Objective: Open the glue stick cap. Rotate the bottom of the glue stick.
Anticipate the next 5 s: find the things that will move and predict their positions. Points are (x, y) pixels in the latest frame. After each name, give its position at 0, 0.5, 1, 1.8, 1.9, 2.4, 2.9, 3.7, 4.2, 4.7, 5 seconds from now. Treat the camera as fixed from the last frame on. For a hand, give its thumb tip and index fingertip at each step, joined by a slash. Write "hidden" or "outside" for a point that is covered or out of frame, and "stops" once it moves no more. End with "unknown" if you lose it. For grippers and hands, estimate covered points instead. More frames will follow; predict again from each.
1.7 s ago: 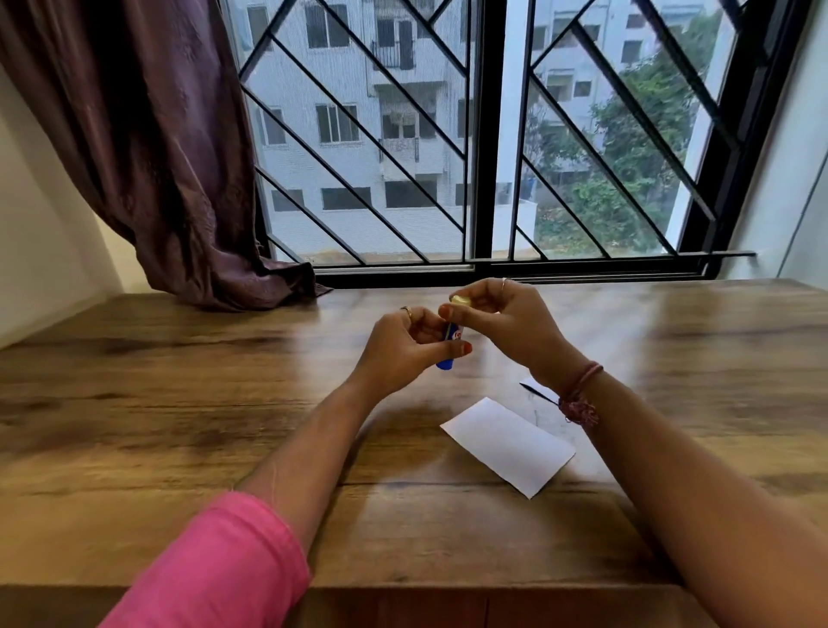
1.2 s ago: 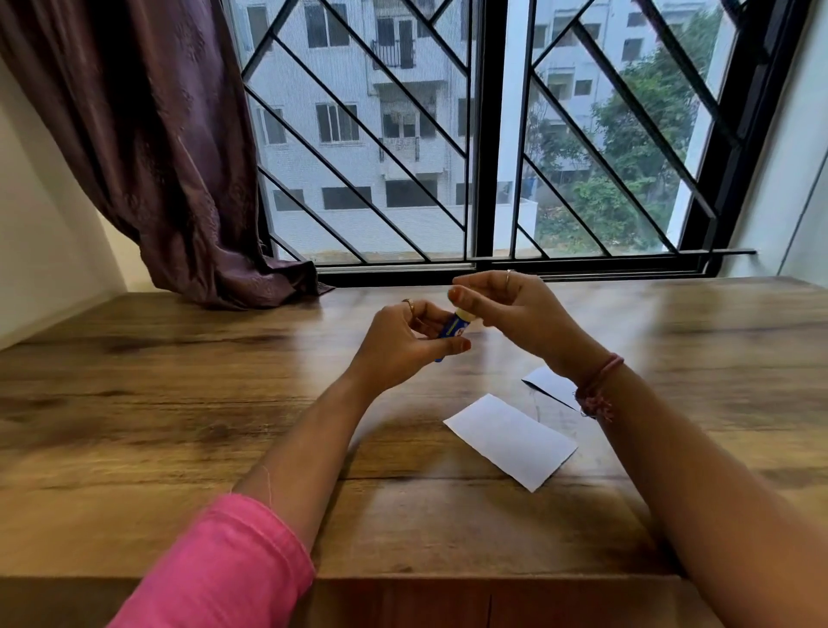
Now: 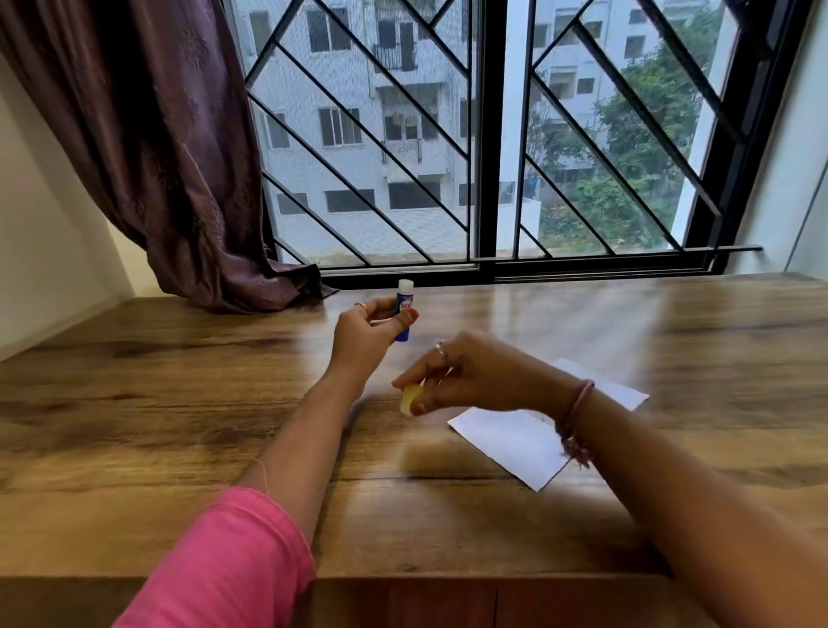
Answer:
blue glue stick: (404, 311) (411, 302) (428, 298) (434, 299) (430, 297) (434, 301) (429, 297) (432, 299) (440, 303) (433, 300) (439, 304)
yellow glue stick cap: (410, 400) (409, 425) stops
left hand: (415, 313)/(405, 303) (420, 305)/(413, 296) (431, 295)/(426, 293) (440, 297)/(434, 297) (434, 294)/(429, 297) (440, 300)/(429, 299) (435, 295)/(428, 296) (440, 299)/(431, 301) stops
right hand: (416, 407)/(397, 382) (421, 374)/(418, 337) (435, 335)/(445, 316) (458, 300)/(431, 330) (455, 298)/(433, 309) (461, 301)/(436, 330) (442, 321)/(443, 310) (444, 320)/(442, 317) (459, 305)/(444, 337) (458, 302)/(436, 323) (462, 301)/(436, 335)

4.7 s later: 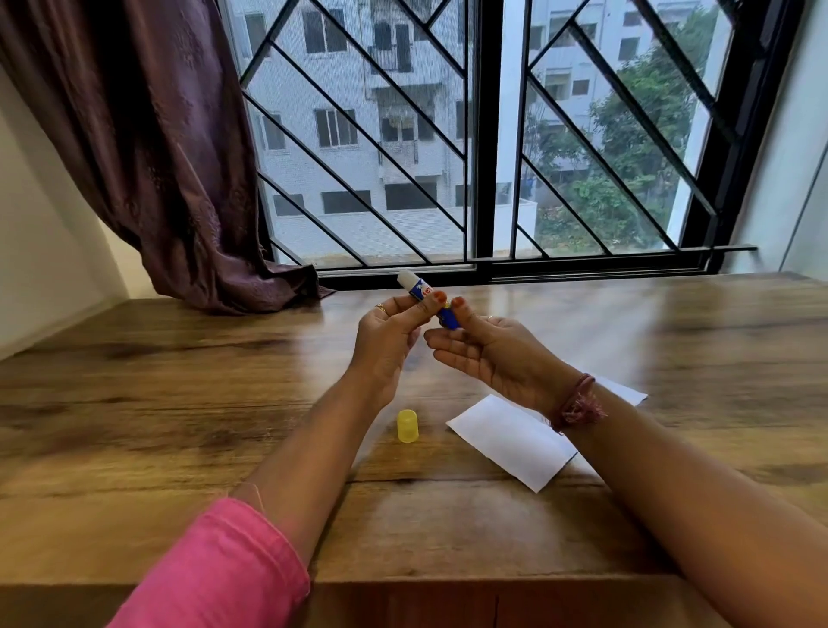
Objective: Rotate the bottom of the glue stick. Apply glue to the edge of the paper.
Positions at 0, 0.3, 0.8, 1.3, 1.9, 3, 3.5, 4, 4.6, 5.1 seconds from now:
blue glue stick: (431, 300) (437, 304) (437, 301) (474, 291) (526, 361) (525, 407) (494, 433) (493, 433) (497, 428) (502, 415)
white paper piece: (512, 442) (512, 442) (512, 442) (512, 442) (512, 442) (529, 488) (525, 501) stops
left hand: (439, 300)/(432, 299) (441, 304)/(434, 300) (444, 305)/(440, 303) (457, 317)/(452, 312) (404, 382)/(410, 364) outside/(500, 472) (522, 582)/(488, 481) (477, 521)/(489, 489) (481, 521)/(493, 484) (484, 518)/(497, 477)
right hand: (456, 302)/(434, 323) (460, 301)/(434, 336) (453, 325)/(438, 302) (485, 292)/(469, 295) (511, 362)/(497, 366) (516, 425)/(496, 412) (479, 436)/(486, 457) (476, 443)/(475, 445) (477, 441)/(484, 441) (479, 428)/(487, 431)

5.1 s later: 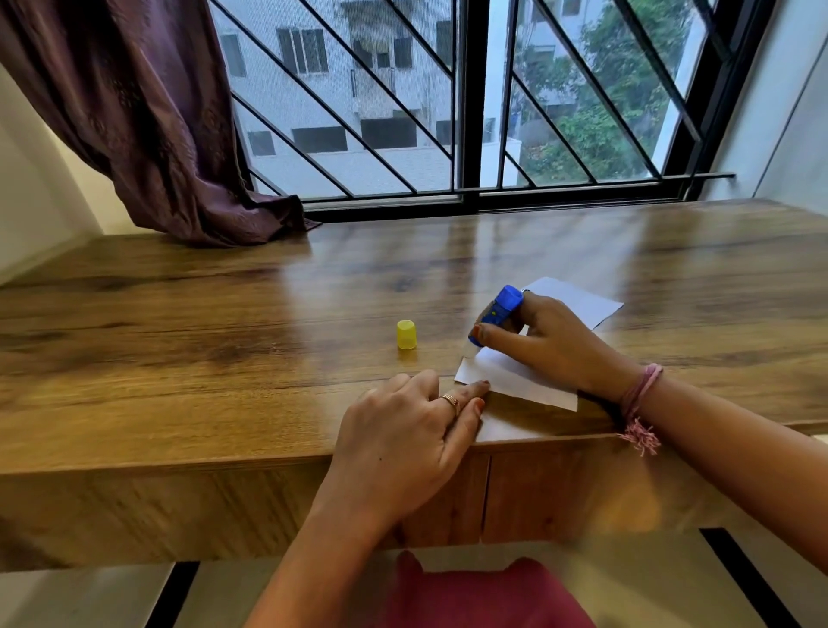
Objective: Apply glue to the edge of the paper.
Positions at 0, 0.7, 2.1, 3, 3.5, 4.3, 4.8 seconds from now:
blue glue stick: (494, 319) (501, 311) (501, 310) (559, 334) (567, 292) (539, 314) (543, 317)
white paper piece: (516, 375) (516, 375) (516, 375) (508, 369) (496, 375) stops
left hand: (481, 394)/(490, 367) (479, 395)/(487, 371) (480, 392)/(492, 366) (486, 374)/(468, 361) (484, 373)/(459, 354) (477, 374)/(464, 354) (477, 374)/(464, 355)
right hand: (474, 330)/(480, 335) (481, 316)/(491, 323) (482, 316)/(491, 322) (540, 338)/(535, 333) (552, 299)/(535, 296) (522, 322)/(518, 325) (526, 327)/(519, 330)

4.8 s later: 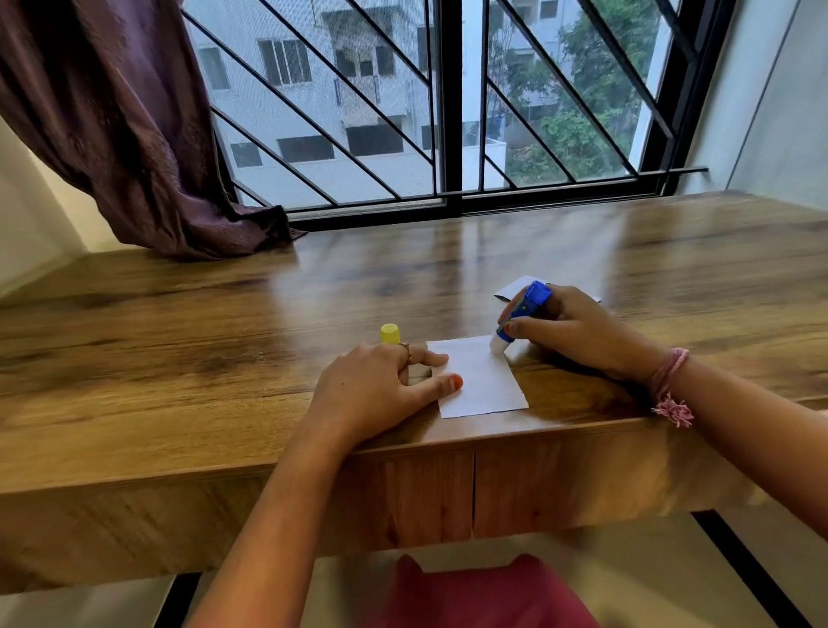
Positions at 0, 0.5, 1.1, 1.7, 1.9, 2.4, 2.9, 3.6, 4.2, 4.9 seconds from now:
blue glue stick: (521, 315) (523, 319) (524, 319) (523, 325) (525, 325) (526, 334) (530, 343) (528, 349) (531, 352) (568, 282)
right hand: (506, 325)/(499, 328) (508, 327)/(501, 332) (512, 330)/(503, 336) (507, 335)/(502, 338) (513, 338)/(504, 341) (511, 345)/(506, 347) (519, 355)/(510, 357) (519, 362)/(512, 364) (521, 368)/(514, 371) (554, 286)/(542, 288)

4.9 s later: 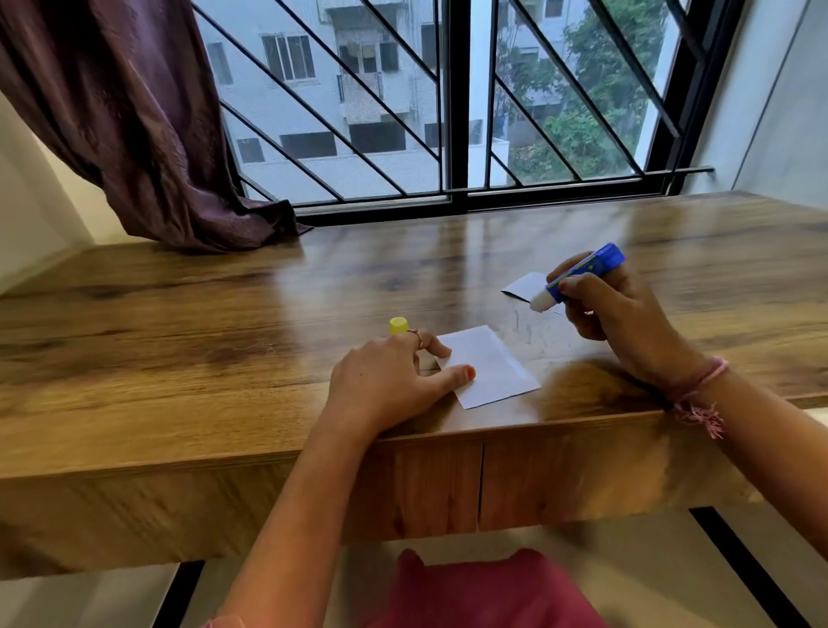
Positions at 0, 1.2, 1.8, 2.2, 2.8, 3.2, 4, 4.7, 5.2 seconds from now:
blue glue stick: (577, 277) (561, 305) (552, 313) (548, 312) (547, 317) (546, 315) (534, 326) (529, 334) (527, 341)
white paper piece: (484, 366) (474, 351) stops
left hand: (470, 365)/(445, 353) (458, 360)/(479, 359) stops
right hand: (564, 281)/(551, 282) (545, 306)/(546, 318) (533, 314)/(542, 320) (530, 316)/(539, 319) (529, 319)/(537, 321) (526, 322)/(534, 323) (514, 338)/(514, 340) (512, 348)/(504, 340) (514, 354)/(501, 347)

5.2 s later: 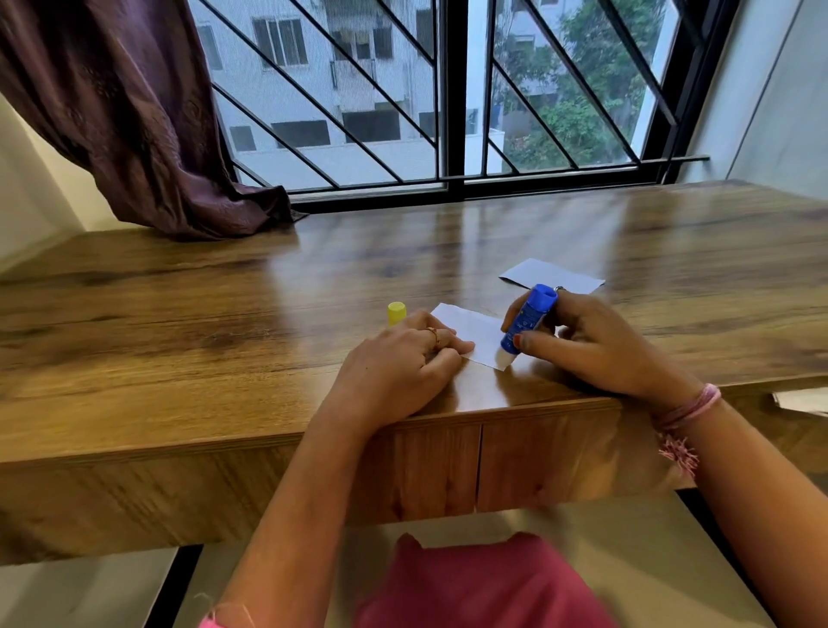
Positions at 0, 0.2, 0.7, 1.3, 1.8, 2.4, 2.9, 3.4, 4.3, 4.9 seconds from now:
blue glue stick: (527, 324) (523, 326) (531, 317) (581, 274) (588, 273) (591, 272) (584, 275) (542, 288) (531, 296) (529, 299)
left hand: (454, 346)/(475, 343) (457, 345)/(476, 344) (456, 344)/(476, 344) (432, 318)/(458, 304) (466, 334)/(466, 356) (433, 327)/(464, 335) (469, 338)/(486, 338) (473, 331)/(478, 335) stops
right hand: (514, 337)/(500, 331) (514, 340)/(500, 333) (515, 327)/(506, 321) (569, 275)/(563, 276) (576, 271)/(571, 277) (578, 271)/(565, 279) (571, 274)/(565, 274) (527, 292)/(528, 292) (517, 301)/(512, 305) (514, 304)/(509, 308)

